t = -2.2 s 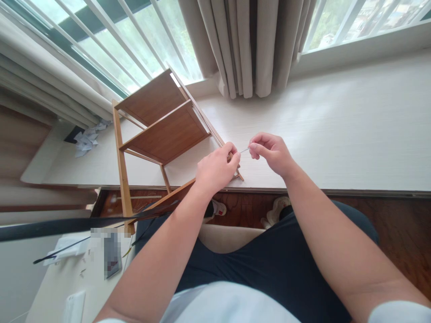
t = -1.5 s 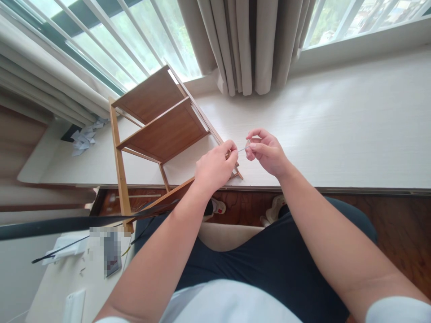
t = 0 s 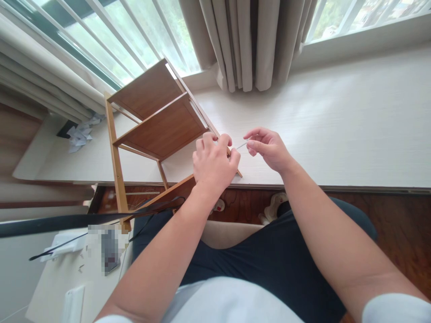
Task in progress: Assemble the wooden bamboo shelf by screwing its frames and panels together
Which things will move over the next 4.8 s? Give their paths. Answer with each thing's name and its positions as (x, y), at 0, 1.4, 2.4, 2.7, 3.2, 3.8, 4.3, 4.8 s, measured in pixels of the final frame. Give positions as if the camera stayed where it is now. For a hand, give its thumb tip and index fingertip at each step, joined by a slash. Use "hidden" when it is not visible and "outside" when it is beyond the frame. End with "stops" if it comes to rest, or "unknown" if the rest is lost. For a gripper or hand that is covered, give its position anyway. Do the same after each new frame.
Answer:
left hand: (231, 151)/(230, 146) (243, 158)/(241, 146) (241, 158)/(245, 142) stops
right hand: (247, 144)/(247, 140) (248, 142)/(255, 152) (252, 144)/(254, 146) (250, 141)/(250, 147) (249, 140)/(251, 151) (249, 138)/(250, 139) (249, 142)/(251, 138) (247, 145)/(247, 142)

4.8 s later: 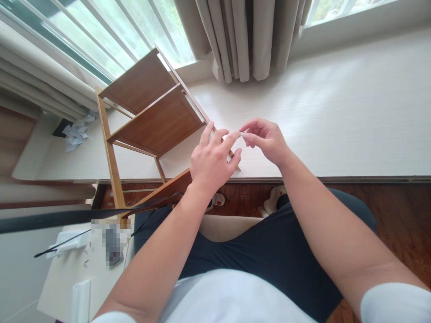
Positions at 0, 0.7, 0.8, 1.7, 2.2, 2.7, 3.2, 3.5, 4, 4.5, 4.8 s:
right hand: (243, 137)/(243, 134) (241, 136)/(250, 143) (241, 136)/(251, 144) (248, 134)/(251, 145) (244, 144)/(246, 136) stops

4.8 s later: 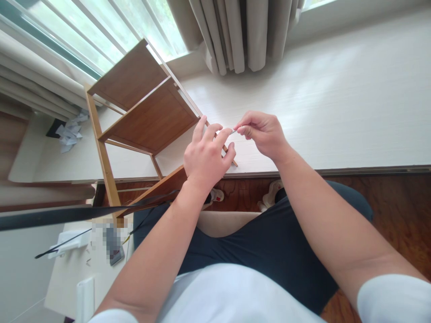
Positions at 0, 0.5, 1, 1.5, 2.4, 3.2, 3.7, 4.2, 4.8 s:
left hand: (229, 145)/(233, 133) (230, 145)/(233, 134) (229, 145)/(233, 133) (229, 146)/(234, 131) (229, 145)/(233, 130) (230, 145)/(233, 131) (230, 145)/(233, 131) (219, 139)/(214, 121) (223, 147)/(212, 127)
right hand: (235, 130)/(240, 132) (236, 126)/(243, 133) (231, 121)/(245, 133) (232, 120)/(242, 130) (234, 132)/(234, 125) (234, 128)/(236, 126) (233, 129)/(236, 128) (235, 130)/(227, 129) (234, 131)/(226, 133)

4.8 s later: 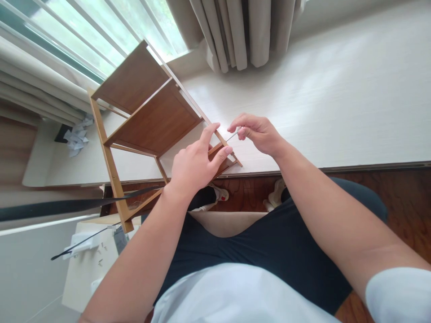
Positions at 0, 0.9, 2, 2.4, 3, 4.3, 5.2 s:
right hand: (240, 132)/(231, 133) (240, 131)/(235, 136) (242, 129)/(238, 137) (242, 129)/(239, 138) (242, 130)/(238, 138) (235, 130)/(233, 137) (236, 129)/(233, 137)

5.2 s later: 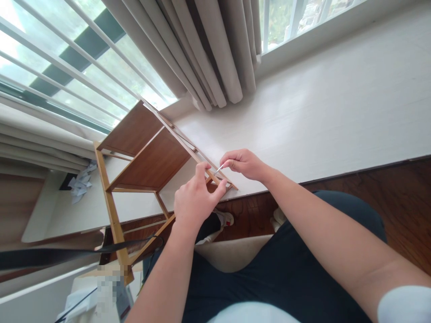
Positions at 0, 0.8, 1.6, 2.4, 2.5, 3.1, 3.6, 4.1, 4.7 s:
right hand: (222, 165)/(223, 170) (221, 166)/(222, 170) (222, 166)/(223, 170) (221, 165)/(225, 169) (222, 165)/(225, 169) (222, 166)/(225, 170) (224, 165)/(223, 169) (226, 147)/(236, 168) (219, 157)/(240, 168)

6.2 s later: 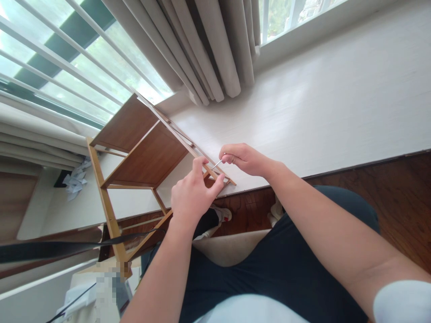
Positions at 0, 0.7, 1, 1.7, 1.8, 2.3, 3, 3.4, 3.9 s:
metal hex key: (218, 162) (219, 162) (219, 162) (228, 170) (231, 170) (244, 172) (255, 174) (251, 171) (226, 156)
right hand: (222, 158)/(227, 165) (214, 150)/(232, 166) (218, 156)/(220, 155) (223, 160)/(217, 165) (223, 160)/(219, 163) (253, 170)/(250, 167) (261, 172)/(258, 173) (252, 173)/(253, 173) (226, 158)/(226, 157)

